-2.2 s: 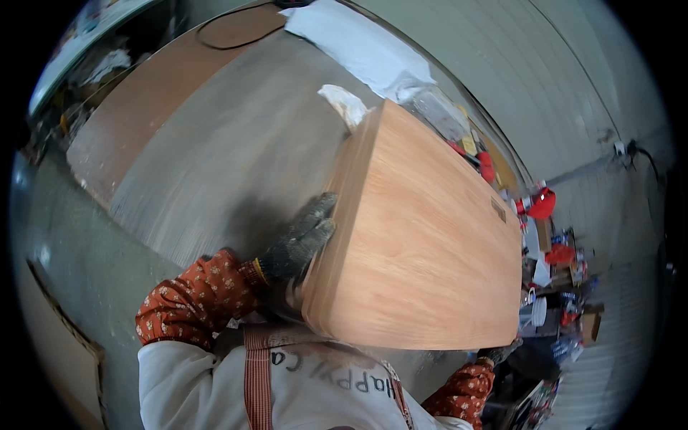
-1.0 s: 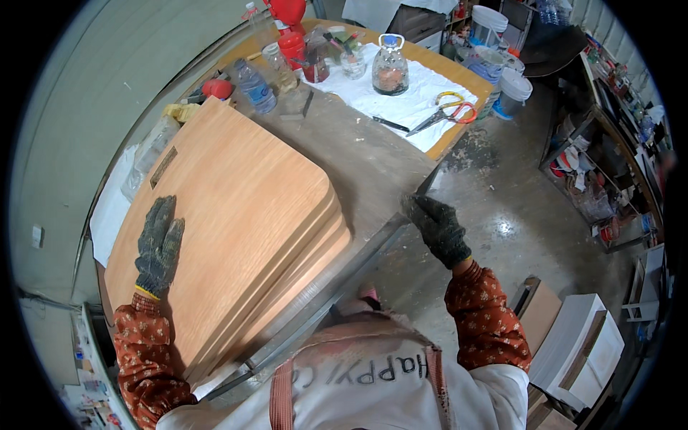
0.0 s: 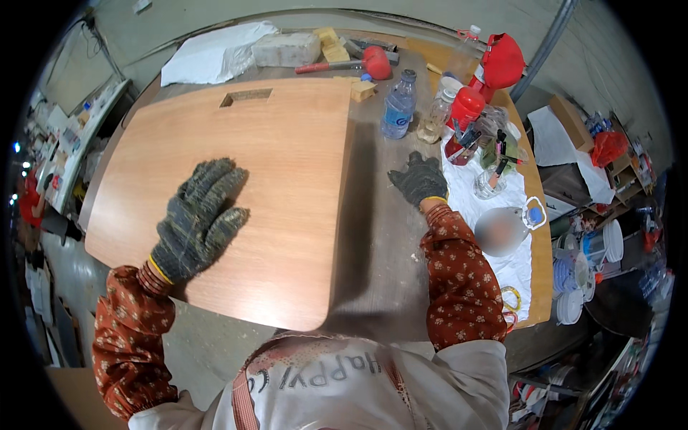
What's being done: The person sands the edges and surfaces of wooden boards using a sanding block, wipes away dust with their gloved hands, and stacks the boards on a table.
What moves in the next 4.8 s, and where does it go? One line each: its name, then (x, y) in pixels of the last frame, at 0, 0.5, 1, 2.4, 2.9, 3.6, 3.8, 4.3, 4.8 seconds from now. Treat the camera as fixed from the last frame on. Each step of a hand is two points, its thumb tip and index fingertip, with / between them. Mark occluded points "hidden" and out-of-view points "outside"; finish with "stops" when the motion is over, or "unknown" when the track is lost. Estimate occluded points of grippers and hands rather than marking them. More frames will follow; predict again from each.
gray sanding block: (415, 161) (416, 169) (368, 160) (256, 89) (260, 83) (299, 80) (302, 82) (293, 86) (230, 93)
left hand: (236, 215)/(242, 177) (240, 206)/(240, 173) (250, 211)/(253, 170) (257, 136)/(248, 128) (258, 133)/(250, 127) (256, 134)/(248, 125) (259, 133)/(253, 128) (258, 136)/(250, 127) (259, 144)/(250, 136)
right hand: (396, 169)/(416, 155) (456, 178)/(419, 141) (370, 159)/(369, 121) (266, 96)/(254, 87) (270, 91)/(264, 79) (301, 90)/(297, 77) (309, 96)/(300, 81) (298, 101)/(293, 93) (245, 98)/(228, 96)

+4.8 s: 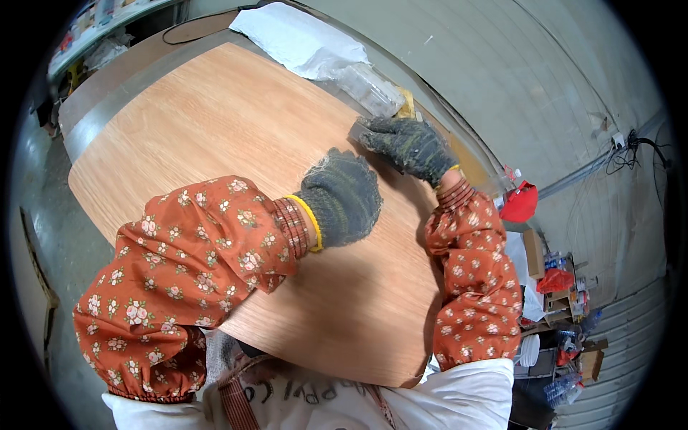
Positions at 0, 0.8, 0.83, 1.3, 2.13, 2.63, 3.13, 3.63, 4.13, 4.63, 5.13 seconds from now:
gray sanding block: (371, 137) (394, 166) (402, 174) (380, 148) (378, 139) (388, 124) (353, 140) (427, 164) (403, 168) (436, 133) (427, 151)
right hand: (375, 149)/(359, 132) (386, 171)/(381, 161) (390, 173)/(386, 165) (376, 145)/(359, 132) (384, 126)/(370, 113) (375, 118)/(364, 117) (377, 150)/(369, 141) (412, 174)/(418, 167) (407, 174)/(406, 151) (421, 148)/(415, 131) (422, 163)/(414, 149)

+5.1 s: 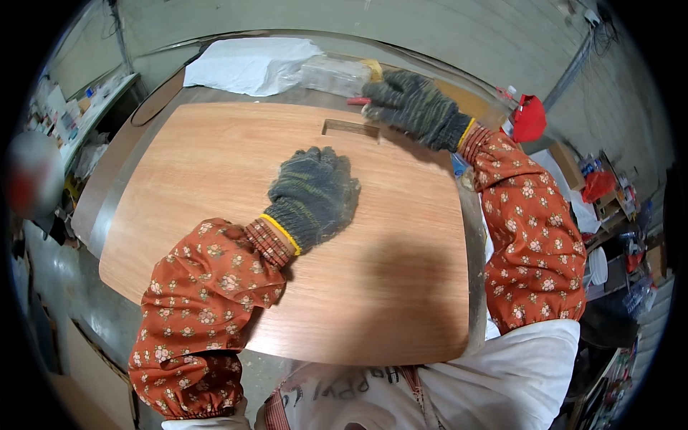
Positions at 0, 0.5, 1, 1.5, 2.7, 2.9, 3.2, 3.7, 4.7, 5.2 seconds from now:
gray sanding block: (387, 107) (436, 161) (423, 134) (442, 184) (429, 383) (261, 349) (363, 376) (415, 372) (174, 327) (474, 383)
left hand: (349, 181)/(338, 167) (326, 184)/(338, 164) (304, 168)/(321, 150) (299, 170)/(323, 160) (237, 268)/(256, 250) (218, 265)/(234, 241) (141, 236)/(152, 219) (132, 231)/(139, 214) (135, 277)/(138, 239) (104, 239)/(107, 215)
right hand: (388, 121)/(373, 112) (425, 170)/(423, 150) (415, 143)/(406, 124) (424, 192)/(424, 171) (404, 356)/(416, 336) (301, 348)/(299, 326) (348, 352)/(349, 330) (413, 349)/(430, 329) (215, 341)/(199, 311) (479, 366)/(501, 354)

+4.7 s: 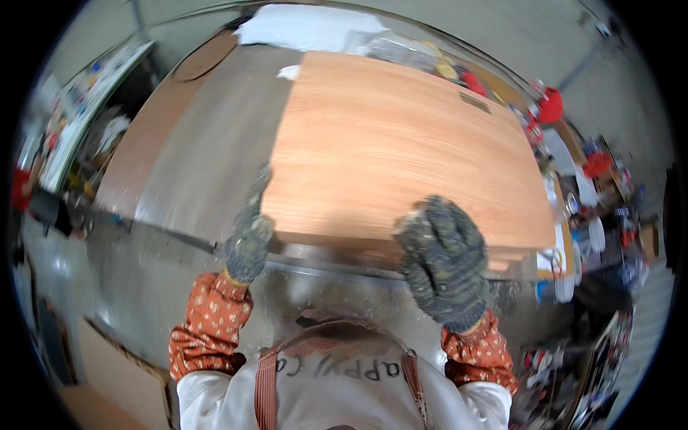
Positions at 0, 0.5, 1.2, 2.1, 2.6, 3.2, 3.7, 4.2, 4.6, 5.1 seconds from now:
gray sanding block: (419, 231) (556, 265) (526, 235) stops
black utility knife: (532, 233) (532, 233) (521, 230) (528, 187) (520, 180) (503, 113) (508, 135) (517, 209) (493, 107) (507, 153)
left hand: (270, 216)/(263, 172) (202, 178)/(199, 151) (361, 185)/(353, 157) (463, 175)/(466, 151) (471, 112)/(449, 103) (443, 112)/(452, 101) unknown
right hand: (414, 254)/(416, 219) (551, 261)/(563, 251) (523, 237)/(525, 229) (524, 203)/(523, 191) (516, 187)/(516, 167) (498, 117)/(496, 102) (504, 152)/(504, 128) (521, 205)/(520, 192) (490, 111)/(489, 95) (503, 163)/(509, 141)

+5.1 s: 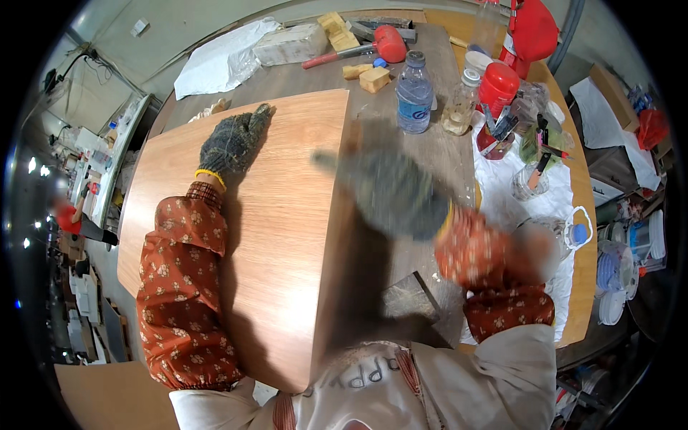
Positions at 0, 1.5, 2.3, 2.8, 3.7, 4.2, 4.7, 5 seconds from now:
black utility knife: (340, 170) (350, 88) (326, 293) (319, 273) (335, 190) (351, 264) (362, 361) (386, 335)
left hand: (255, 136)/(266, 110) (264, 129)/(268, 109) (255, 121)/(255, 109) (256, 115)/(265, 91) (278, 103)/(275, 82) (291, 96)/(285, 76) (307, 87)/(295, 69) (305, 138)/(292, 114)
right hand: (352, 183)/(321, 152) (364, 96)/(333, 85) (352, 216)/(310, 201) (344, 271)/(298, 255) (351, 215)/(296, 193) (364, 280)/(325, 254) (364, 376)/(353, 359) (384, 347)/(382, 323)

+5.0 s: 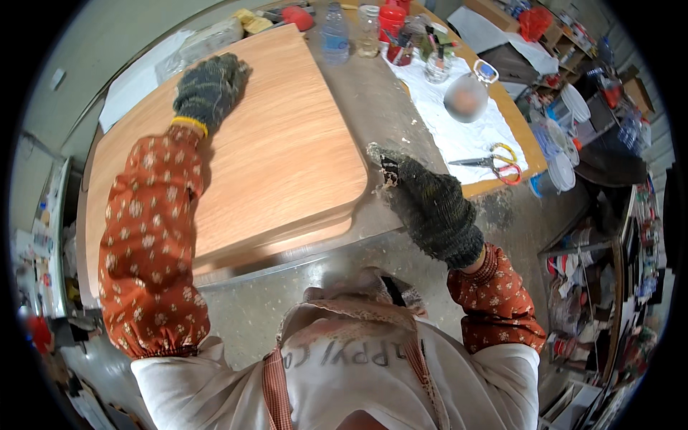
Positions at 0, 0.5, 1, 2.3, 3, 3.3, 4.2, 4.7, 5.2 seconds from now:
black utility knife: (389, 173) (365, 173) (383, 185) (353, 221) (390, 206) (174, 272) (408, 195) (179, 280) (356, 224)
left hand: (243, 71)/(225, 63) (219, 258)/(202, 193) (179, 151)/(184, 115) (191, 90)/(206, 76) (190, 92)/(207, 78) (195, 92)/(205, 71) (185, 94)/(202, 81) (193, 88)/(203, 70) (189, 89)/(207, 77)
right hand: (394, 194)/(379, 159) (372, 193)/(348, 159) (391, 211)/(390, 171) (317, 239)/(337, 206) (357, 223)/(384, 191) (209, 270)/(204, 223) (395, 219)/(411, 193) (225, 271)/(208, 242) (336, 241)/(350, 219)

